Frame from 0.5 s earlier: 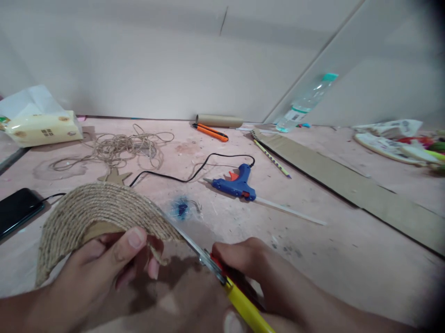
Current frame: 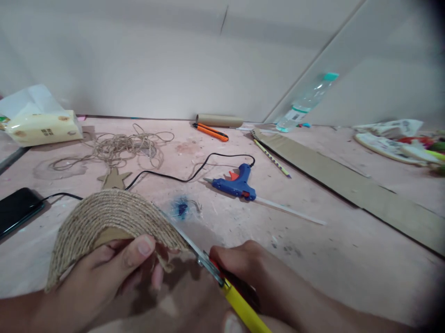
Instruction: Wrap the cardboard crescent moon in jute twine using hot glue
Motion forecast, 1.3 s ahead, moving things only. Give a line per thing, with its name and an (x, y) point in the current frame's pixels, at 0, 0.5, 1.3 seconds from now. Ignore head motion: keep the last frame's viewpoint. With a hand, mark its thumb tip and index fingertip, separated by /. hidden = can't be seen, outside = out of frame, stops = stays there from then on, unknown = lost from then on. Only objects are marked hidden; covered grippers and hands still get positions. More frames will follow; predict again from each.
twine-covered cardboard crescent moon: (110, 216) (115, 224) (115, 226)
left hand: (151, 239)/(149, 291) (155, 249)/(157, 301) (159, 249)/(165, 296)
right hand: (206, 331)/(220, 317) outside/(209, 325) outside/(219, 317)

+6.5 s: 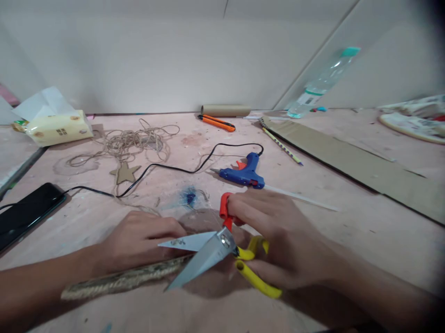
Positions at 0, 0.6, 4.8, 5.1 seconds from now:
twine-covered cardboard crescent moon: (129, 277) (125, 295) hidden (128, 174)
red and yellow handled scissors: (226, 243) (221, 258) (194, 131) (198, 132)
left hand: (186, 251)/(187, 252) (186, 252)/(191, 264) unknown
right hand: (229, 240)/(237, 238) (222, 255)/(228, 246) (190, 151)/(206, 154) (195, 203)/(200, 204)

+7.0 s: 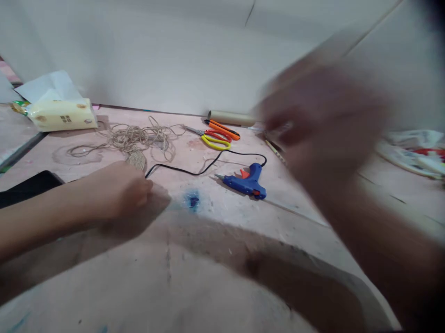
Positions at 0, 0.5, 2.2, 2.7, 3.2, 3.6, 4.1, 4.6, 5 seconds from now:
twine-covered cardboard crescent moon: (137, 162) (137, 162) (167, 181) (174, 161) (212, 188) (188, 217) (197, 183) (189, 220) (171, 161)
red and yellow handled scissors: (208, 136) (208, 136) (205, 134) (239, 88) (252, 157) (242, 165) (259, 175) (238, 184) (221, 183)
left hand: (139, 192)/(130, 202) (142, 190)/(137, 195) (167, 178)/(156, 190) (173, 163)/(163, 171) (182, 186)/(174, 190) (204, 219)/(195, 217) (187, 189)/(185, 174) (172, 201)/(213, 190) (183, 176)/(153, 196)

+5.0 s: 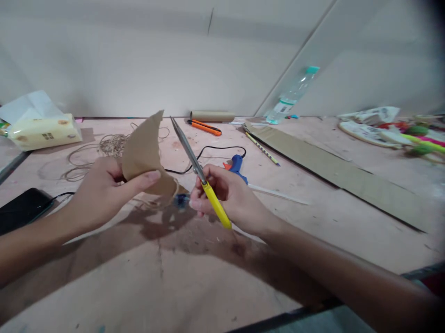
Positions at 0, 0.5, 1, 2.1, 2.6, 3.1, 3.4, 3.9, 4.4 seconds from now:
twine-covered cardboard crescent moon: (144, 162) (111, 136) (85, 98) (120, 155) (115, 165) (108, 166) (106, 168) (94, 166) (113, 181)
red and yellow handled scissors: (202, 178) (203, 182) (201, 193) (203, 199) (204, 207) (205, 210) (205, 213) (205, 217) (215, 189)
left hand: (160, 175)/(136, 196) (119, 144)/(85, 162) (111, 103)/(108, 133) (169, 197)/(164, 194) (173, 210)/(167, 198) (173, 214)/(170, 204) (171, 213)/(165, 219) (170, 218)/(165, 229) (168, 200)/(169, 196)
right hand: (178, 211)/(201, 189) (183, 202)/(201, 196) (198, 211)/(228, 228) (194, 211)/(213, 194) (200, 214)/(211, 198) (206, 212)/(213, 199) (201, 216)/(216, 204) (196, 223)/(219, 211) (198, 208)/(218, 194)

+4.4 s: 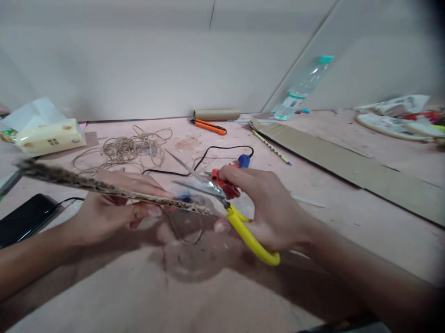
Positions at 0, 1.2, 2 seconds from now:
twine-covered cardboard crescent moon: (111, 190) (112, 187) (105, 197)
red and yellow handled scissors: (221, 194) (208, 206) (208, 212)
left hand: (169, 208)/(171, 203) (161, 210)/(169, 201) (169, 216)/(171, 222)

